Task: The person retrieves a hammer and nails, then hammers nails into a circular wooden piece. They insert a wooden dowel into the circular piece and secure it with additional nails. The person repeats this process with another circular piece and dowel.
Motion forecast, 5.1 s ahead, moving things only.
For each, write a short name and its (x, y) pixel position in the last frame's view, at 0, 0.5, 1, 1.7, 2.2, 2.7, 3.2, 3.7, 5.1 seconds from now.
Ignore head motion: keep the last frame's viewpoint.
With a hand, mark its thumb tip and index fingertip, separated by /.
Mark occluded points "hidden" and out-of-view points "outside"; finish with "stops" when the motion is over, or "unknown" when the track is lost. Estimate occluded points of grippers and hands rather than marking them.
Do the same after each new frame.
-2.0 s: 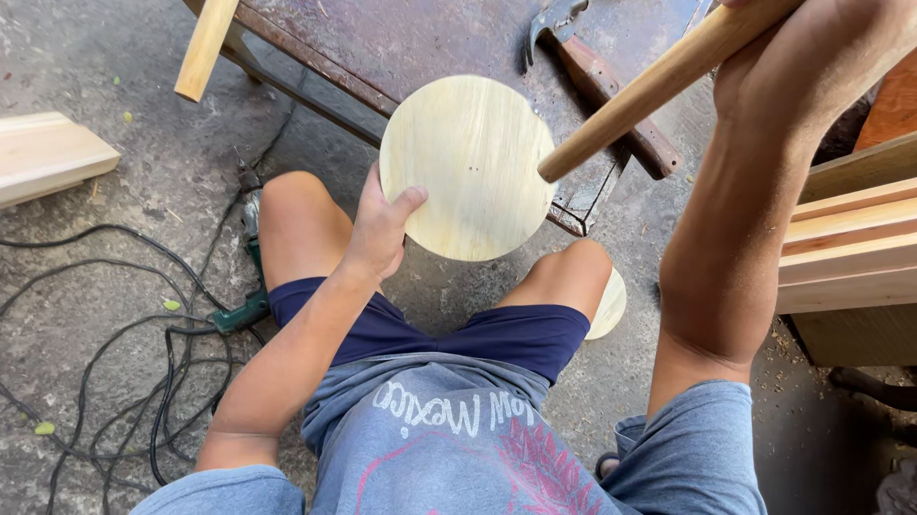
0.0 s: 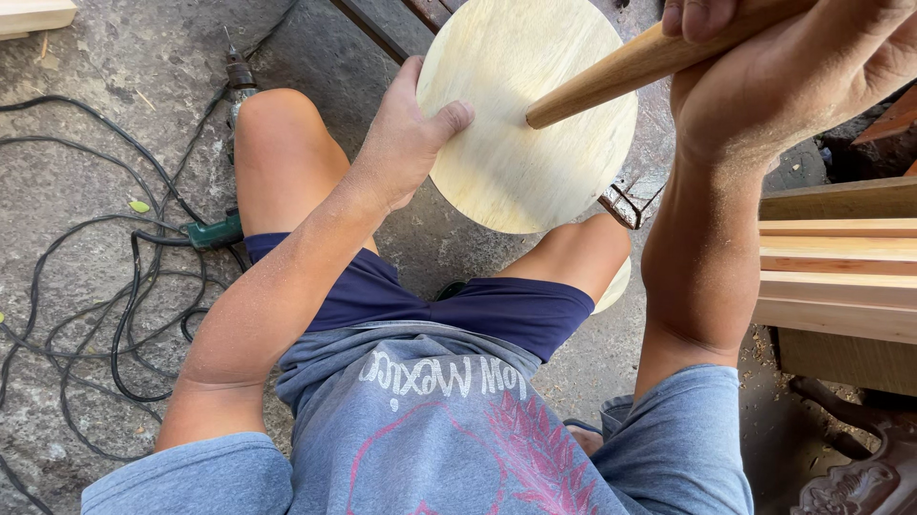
long wooden dowel: (659, 51) (664, 50) (669, 48) (679, 50) (679, 61) (667, 73) (690, 123) (688, 159) (805, 36)
left hand: (470, 108)/(450, 65) (470, 107)/(453, 66) (467, 110)/(455, 69) (466, 109)/(452, 68) (473, 114)/(462, 80) (475, 148)/(482, 141) (476, 149)/(485, 156) (480, 151)/(489, 157) (474, 132)/(476, 107)

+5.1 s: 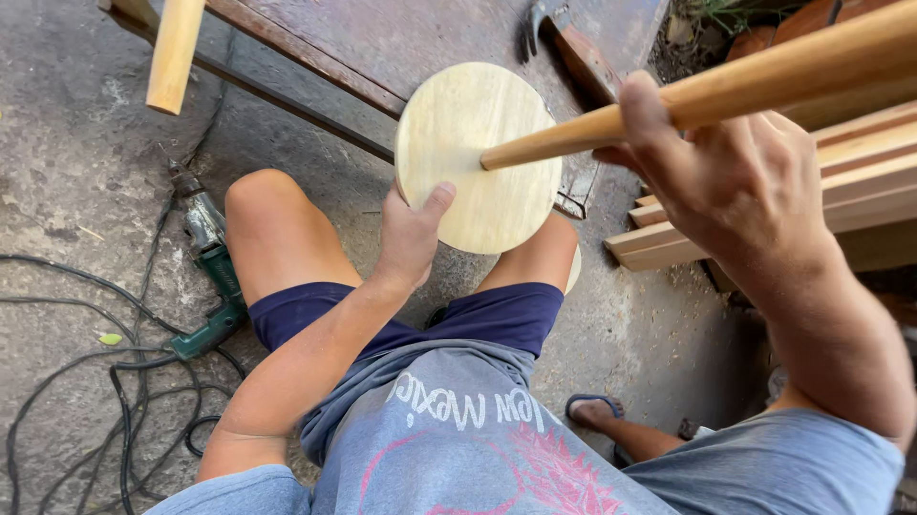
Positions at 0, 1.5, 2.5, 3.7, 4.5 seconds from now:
round wooden disc with sticker: (479, 157) (478, 160) (429, 222) (419, 374) (468, 280)
long wooden dowel: (673, 109) (699, 68) (666, 245) hidden hidden
left hand: (449, 188)/(440, 166) (441, 190)/(436, 171) (426, 280)/(393, 247) (414, 429)/(476, 405) (474, 330)/(516, 296)
right hand: (617, 140)/(630, 80) (653, 82)/(663, 59) (646, 261)/(646, 232) (348, 327)/(370, 294) (329, 291)/(322, 266)

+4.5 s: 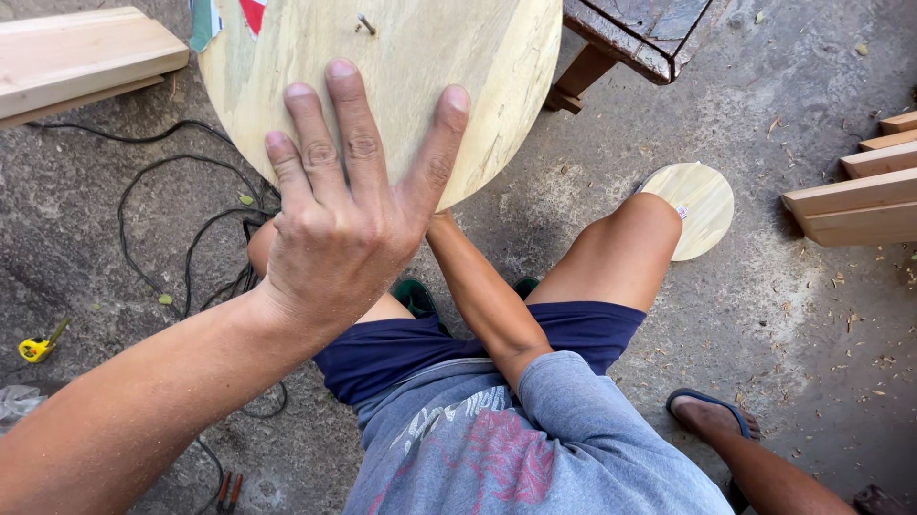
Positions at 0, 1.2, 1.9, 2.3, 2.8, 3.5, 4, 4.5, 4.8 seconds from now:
round wooden disc with sticker: (375, 50) (403, 60) (407, 65) (403, 62) (394, 61) (395, 49) (403, 53) (293, 36) (239, 30)
long wooden dowel: hidden hidden hidden hidden hidden hidden hidden (453, 150) (380, 113)
claw hammer with wooden handle: hidden outside (657, 76) (760, 30) (609, 87) (754, 56) (647, 42) (673, 36) (685, 33)
left hand: (408, 148)/(447, 90) (441, 179)/(480, 110) (455, 178)/(485, 106) (455, 173)/(483, 104) (446, 167)/(480, 95) (438, 161)/(472, 94) (433, 160)/(473, 100) (307, 131)/(349, 71) (214, 119)/(252, 39)
right hand: (363, 154)/(365, 130) outside (680, 248)/(726, 190) (707, 232)/(770, 188) (664, 218)/(717, 169) (676, 220)/(753, 172) (700, 194)/(751, 135) (660, 73)/(673, 79) (385, 136)/(386, 108)

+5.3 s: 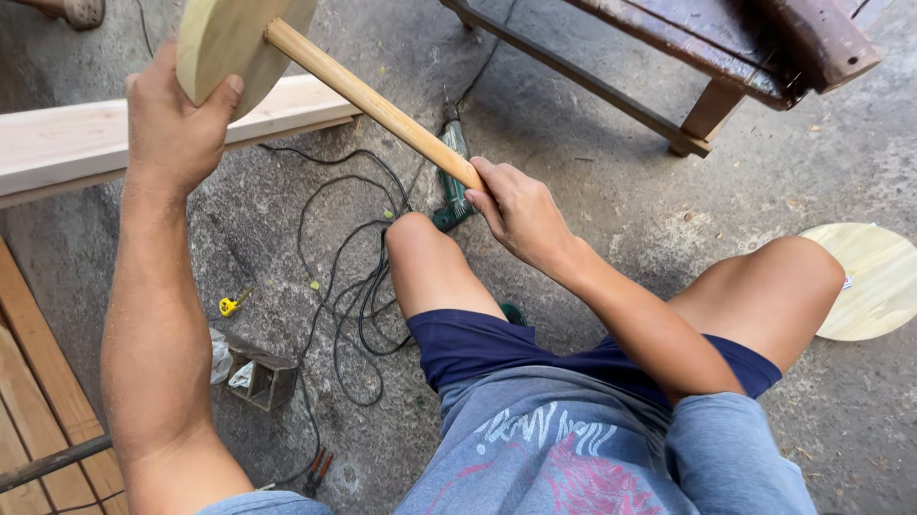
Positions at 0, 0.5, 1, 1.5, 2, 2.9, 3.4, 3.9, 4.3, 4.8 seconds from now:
round wooden disc with sticker: (246, 31) (300, 83) (280, 77) (528, 88) (511, 92) (513, 84) (513, 87) (514, 88) (506, 90) (497, 93)
long wooden dowel: (423, 140) (510, 249) (464, 156) hidden hidden hidden hidden hidden hidden hidden
claw hammer with wooden handle: (810, 31) (810, 31) (810, 31) (810, 31) outside (641, 111) (601, 95) (575, 135) (471, 76) (429, 115)
left hand: (237, 78)/(218, 35) (271, 103)/(262, 59) (284, 101)/(276, 76) (508, 161)/(549, 128) (499, 191)/(532, 164) (519, 185)/(538, 141) (518, 187)/(540, 144) (525, 180)/(543, 136) (519, 184)/(532, 138) (511, 183)/(529, 142)
right hand: (470, 192)/(473, 156) (466, 235)/(467, 211) (490, 194)/(490, 164) (571, 127)/(577, 102) (785, 40)/outside (701, 250)/(768, 210) (702, 231)/(766, 191) (720, 267)/(772, 227) (680, 206)/(749, 187) (676, 235)/(742, 188)

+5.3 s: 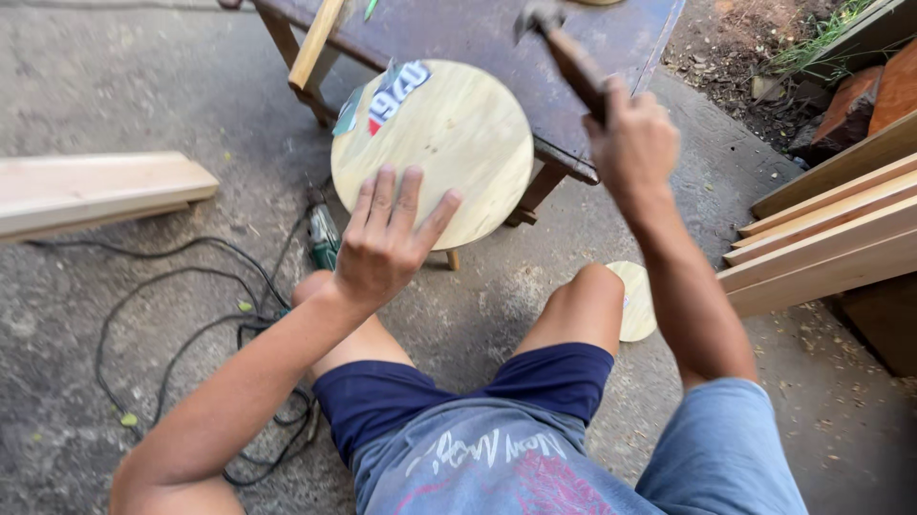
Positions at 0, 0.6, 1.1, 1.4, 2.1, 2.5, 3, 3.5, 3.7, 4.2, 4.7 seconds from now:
round wooden disc with sticker: (433, 154) (291, 86) (358, 187) (414, 200) (469, 228) (474, 231) (474, 236) (469, 228) (462, 227) (444, 219) (427, 139)
long wooden dowel: (453, 259) (464, 198) (505, 101) (460, 122) (549, 146) (551, 156) (548, 160) (540, 153) (533, 159) (529, 169) hidden
claw hammer with wooden handle: (576, 69) (545, 101) stops
left hand: (425, 218)/(456, 189) (280, 147)/(256, 109) (327, 195)/(325, 183) (360, 210)/(367, 198) (438, 251)/(434, 237) (438, 254)/(439, 242) (439, 256)/(438, 245) (435, 250)/(438, 242) (432, 250)/(435, 239) (416, 240)/(416, 227) (394, 180)/(393, 123)
right hand: (589, 129)/(618, 93) (443, 296)/(452, 252) (490, 128)/(494, 97) (467, 113)/(481, 78) (507, 142)/(512, 150) (502, 148)/(510, 162) (500, 156)/(508, 165) (495, 153)/(504, 156) (487, 158)/(495, 162) (511, 170)/(515, 165) (536, 220)/(506, 200)

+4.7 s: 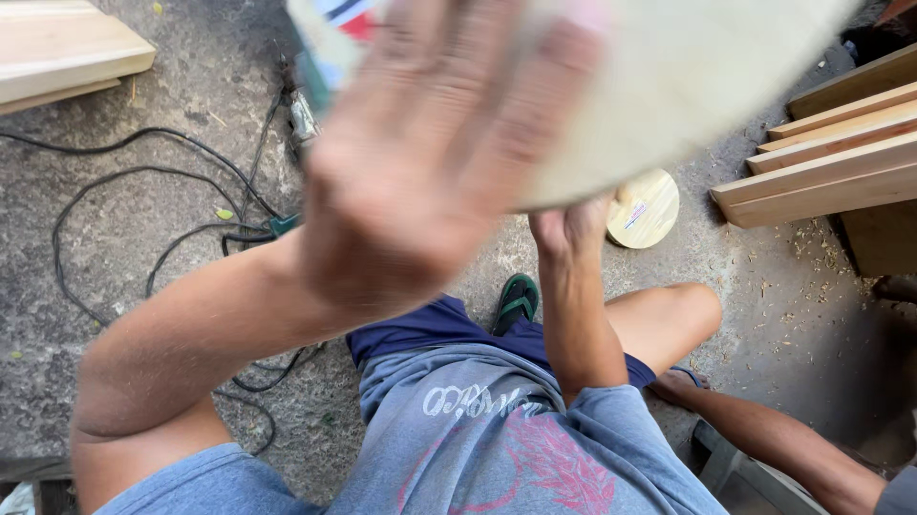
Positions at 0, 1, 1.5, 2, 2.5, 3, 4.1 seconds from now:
round wooden disc with sticker: (602, 64) (509, 103) (530, 101) (563, 97) (565, 153) (540, 145) (563, 121)
small metal nail: hidden hidden hidden (704, 110) (565, 136) (538, 134) (563, 113)
left hand: (515, 123)/(556, 33) (508, 213)/(546, 183) (541, 231)/(530, 170) (556, 133)/(557, 72) (562, 187)/(556, 118) (540, 183)/(528, 115) (555, 123)/(550, 102)
right hand: (615, 142)/(577, 111) (485, 150)/(489, 139) (477, 101)/(484, 76) (718, 102)/(733, 84) (587, 121)/(583, 104) (556, 131)/(557, 111) (580, 123)/(611, 48)

